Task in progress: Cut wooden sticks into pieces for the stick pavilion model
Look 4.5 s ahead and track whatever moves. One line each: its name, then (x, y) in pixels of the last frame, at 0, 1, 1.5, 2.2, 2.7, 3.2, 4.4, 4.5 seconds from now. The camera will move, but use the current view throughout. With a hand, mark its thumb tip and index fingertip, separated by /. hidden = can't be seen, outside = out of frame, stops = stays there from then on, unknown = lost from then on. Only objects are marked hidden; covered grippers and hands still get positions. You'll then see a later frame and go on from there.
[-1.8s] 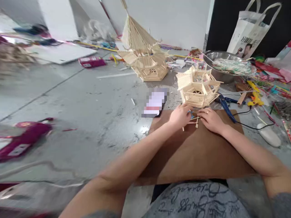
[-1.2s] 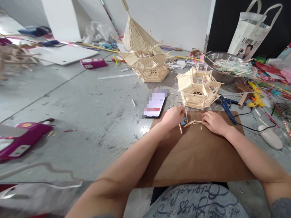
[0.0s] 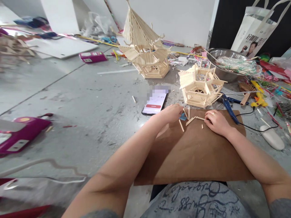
blue-handled cutting pliers: (229, 107) (227, 103) (228, 102) (243, 88) (228, 95) (230, 97) stops
small blue plastic ruler: (183, 116) (190, 107) (187, 107) hidden hidden (181, 100) (177, 103) (177, 103)
left hand: (179, 114)/(180, 116) (187, 107)/(186, 109) (185, 112)/(182, 110) (175, 97)/(175, 101) (176, 99)/(175, 101) (179, 98)/(176, 99) (201, 110)/(201, 109) (200, 109)/(201, 107)
right hand: (205, 120)/(205, 121) (228, 109)/(229, 106) (229, 107)/(230, 105) (244, 98)/(244, 94) (230, 99)/(230, 97) (264, 137)/(270, 141) (241, 65)/(239, 66) (243, 66)/(241, 67)

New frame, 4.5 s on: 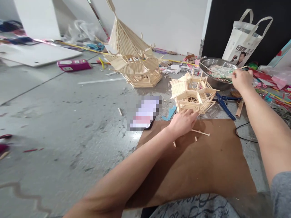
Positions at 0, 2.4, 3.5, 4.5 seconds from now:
small hexagonal stick pavilion model: (193, 94) (193, 92) (189, 94) (187, 94)
bundle of wrapped chopsticks: hidden (248, 32) (223, 97) (213, 91)
left hand: (194, 120)/(196, 117) (191, 117)/(192, 115) (186, 112)/(182, 113) (185, 112)/(178, 113)
right hand: (235, 75)/(233, 75) (250, 35)/(246, 36) (219, 98)/(219, 101) (210, 94)/(211, 94)

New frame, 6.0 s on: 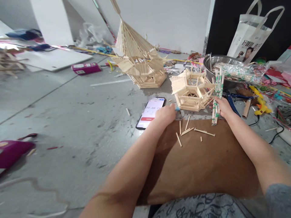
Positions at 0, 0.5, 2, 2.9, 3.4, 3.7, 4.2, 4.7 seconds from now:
small blue plastic ruler: (177, 109) hidden (168, 113) stops
bundle of wrapped chopsticks: (217, 97) (220, 102) (222, 118) stops
clear and green chopstick wrapper: hidden hidden (223, 115) (214, 119) (200, 120) (190, 121) stops
long wooden chopstick: hidden hidden hidden (238, 109) (240, 107) (225, 110) (221, 47) (241, 56)
long wooden chopstick: hidden hidden hidden (238, 111) (240, 108) (225, 111) (221, 52) (241, 60)
left hand: (176, 112)/(174, 110) (172, 109)/(171, 108) (212, 124)/(205, 132) (203, 122)/(199, 129) (182, 115)/(182, 115) (193, 114)/(194, 116) (241, 125)/(250, 128) outside/(248, 216)
right hand: (214, 97)/(214, 97) (217, 102)/(217, 104) (228, 109)/(226, 113) (258, 98)/(250, 104) (268, 92)/(259, 99) (247, 88)/(238, 98) outside/(272, 41) outside/(281, 29)

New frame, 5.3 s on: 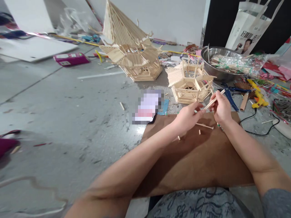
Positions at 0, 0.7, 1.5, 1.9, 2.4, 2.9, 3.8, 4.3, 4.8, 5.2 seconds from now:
long wooden chopstick: (210, 104) (200, 101) (188, 104) (188, 105) (185, 106) (175, 99) (180, 94) (163, 73) (181, 92) (183, 95)
long wooden chopstick: (211, 105) (204, 117) (206, 122) (214, 131) stops
short wooden stick piece: (178, 122) (178, 122) (178, 122) (178, 122) (178, 122) (178, 122) (178, 122) (176, 122) (191, 92) (190, 90)
left hand: (205, 111)/(204, 109) (199, 107)/(199, 111) (192, 101)/(192, 100) (191, 105)/(192, 102) (189, 105)/(190, 104) (180, 100)/(177, 104) (183, 96)/(181, 99) (172, 83)/(167, 86) (187, 97)/(185, 103) (190, 99)/(190, 104)
right hand: (217, 90)/(212, 100) (208, 100)/(209, 101) (207, 104)/(208, 101) (202, 105)/(201, 105) (192, 103)/(192, 106) (192, 125)/(193, 124) (178, 136)/(181, 133) (181, 125)/(182, 126) (191, 93)/(193, 97) (189, 91)/(191, 95)

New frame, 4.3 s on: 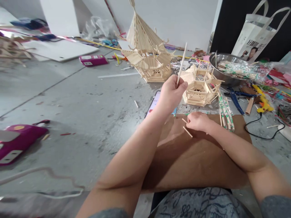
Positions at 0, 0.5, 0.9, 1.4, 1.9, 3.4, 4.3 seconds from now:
long wooden chopstick: (179, 76) (191, 94) (192, 97) (193, 94) (192, 94) stops
short wooden stick piece: (185, 121) (201, 93) (200, 91) (199, 89) stops
left hand: (185, 85)/(181, 88) (197, 98)/(194, 104) (199, 100)/(198, 105) (199, 98)/(198, 104) (199, 97)/(198, 103) (196, 99)/(196, 98) (196, 100)/(197, 98)
right hand: (188, 124)/(190, 125) (201, 94)/(201, 98) (199, 93)/(200, 97) (210, 97)/(204, 95) (205, 93)/(196, 88) stops

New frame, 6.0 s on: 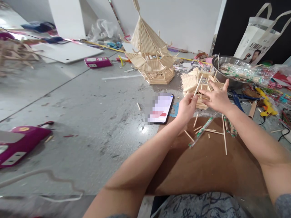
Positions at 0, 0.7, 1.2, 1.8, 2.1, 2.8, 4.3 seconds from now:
right hand: (203, 97)/(198, 91) (210, 95)/(205, 94) (211, 122)/(205, 119) (215, 90)/(215, 90) (216, 86)/(216, 86) unknown

